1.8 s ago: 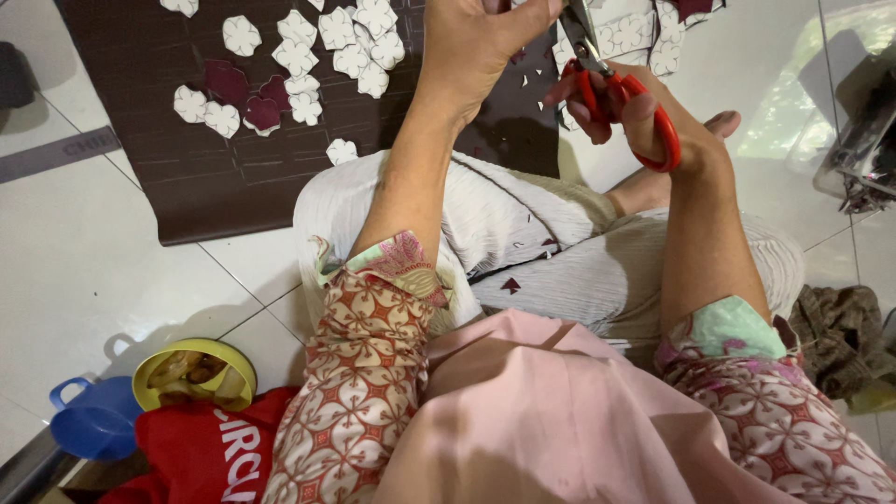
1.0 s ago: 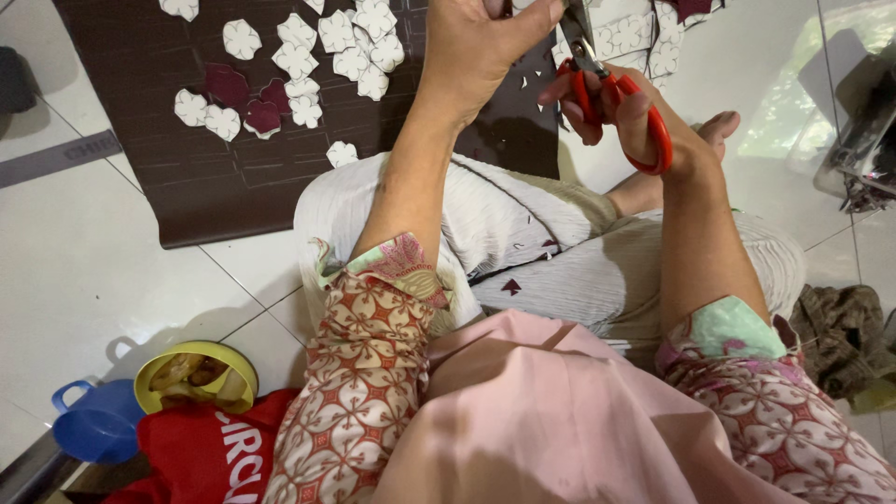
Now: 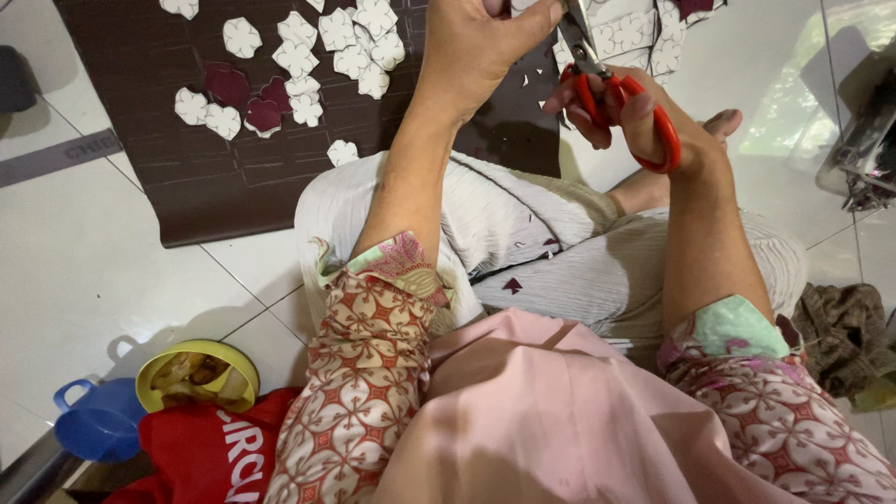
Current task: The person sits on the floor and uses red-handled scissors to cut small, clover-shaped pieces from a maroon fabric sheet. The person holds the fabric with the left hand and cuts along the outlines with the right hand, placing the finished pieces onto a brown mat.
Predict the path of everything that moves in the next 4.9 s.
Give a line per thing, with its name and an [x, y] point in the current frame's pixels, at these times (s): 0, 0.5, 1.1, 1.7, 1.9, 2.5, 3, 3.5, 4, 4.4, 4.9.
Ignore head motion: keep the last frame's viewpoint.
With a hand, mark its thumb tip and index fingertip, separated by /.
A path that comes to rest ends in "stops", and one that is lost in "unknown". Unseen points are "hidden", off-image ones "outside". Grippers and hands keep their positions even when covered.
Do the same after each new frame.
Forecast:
red-handled scissors: [602, 76] [597, 77] [595, 74] [596, 72] [598, 72] [599, 74] [596, 72] [606, 68] [594, 57] [580, 55] [582, 58]
small white-backed maroon fabric piece: [518, 6] [520, 5] [550, 6] [558, 10] [559, 10] [564, 12] [567, 13] [564, 14] outside stops
left hand: [556, 4]/outside [552, 4]/[542, 4] outside/[528, 8] outside outside outside/[539, 6] outside/[543, 6] outside/[536, 2] outside outside outside
right hand: [663, 108]/[560, 114] [650, 91]/[555, 116] [653, 93]/[555, 116] [654, 98]/[548, 108] [668, 97]/[550, 109] [654, 86]/[549, 107] [672, 102]/[542, 106] [682, 93]/[562, 109] [646, 84]/[554, 103] [611, 87]/[548, 93] [614, 85]/[554, 92]

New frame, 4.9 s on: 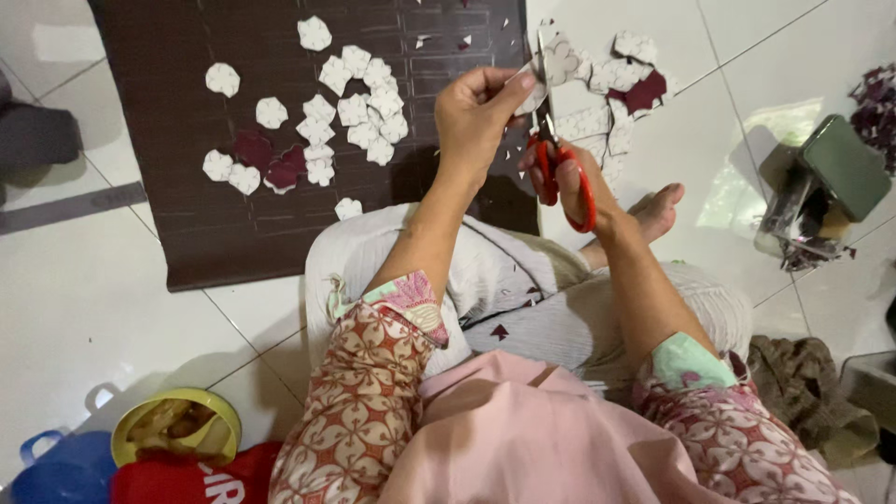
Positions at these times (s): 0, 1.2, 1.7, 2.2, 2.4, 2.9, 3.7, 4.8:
red-handled scissors: [550, 143] [569, 149] [576, 149] [589, 136] [569, 141] [553, 153] [559, 158] [582, 146]
small white-backed maroon fabric piece: [533, 87] [533, 94] [525, 97] [503, 89] [513, 90] [510, 95] [507, 100] hidden
left hand: [526, 79]/[524, 81] [529, 84]/[526, 86] [524, 84]/[522, 90] [521, 90]/[523, 80] [530, 93]/[529, 82] [529, 94]/[519, 96] [525, 96]/[517, 102] [517, 96]/[509, 114]
right hand: [576, 164]/[528, 168] [603, 165]/[557, 183] [616, 161]/[571, 191] [610, 153]/[553, 152] [575, 165]/[539, 152] [575, 183]/[522, 171] [598, 184]/[546, 191] [585, 144]/[548, 158]

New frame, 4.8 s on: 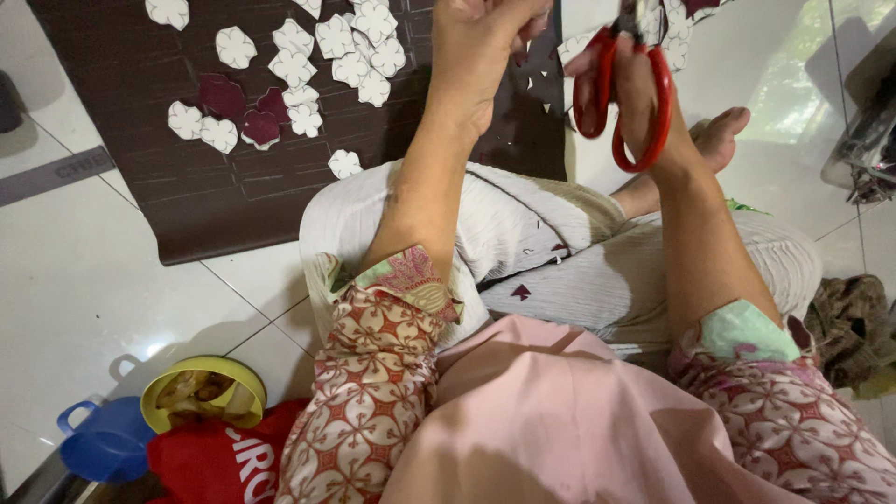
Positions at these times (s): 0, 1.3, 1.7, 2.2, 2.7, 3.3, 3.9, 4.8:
red-handled scissors: [626, 59] [660, 46] [589, 66] [585, 73] stops
small white-backed maroon fabric piece: hidden [578, 49] [533, 8] [538, 8] [539, 10] [539, 12] [538, 14] [531, 7]
left hand: outside/[532, 19] [586, 54]/[589, 31] outside/[535, 2] outside outside/[532, 2] outside/[537, 7] outside/[537, 8] outside/[529, 5]
right hand: [631, 57]/[580, 77] [612, 43]/[606, 51] [587, 69]/[553, 83] [589, 108]/[554, 105] [594, 93]/[553, 110] [614, 85]/[549, 107] [605, 82]/[549, 111] [627, 87]/[555, 117]

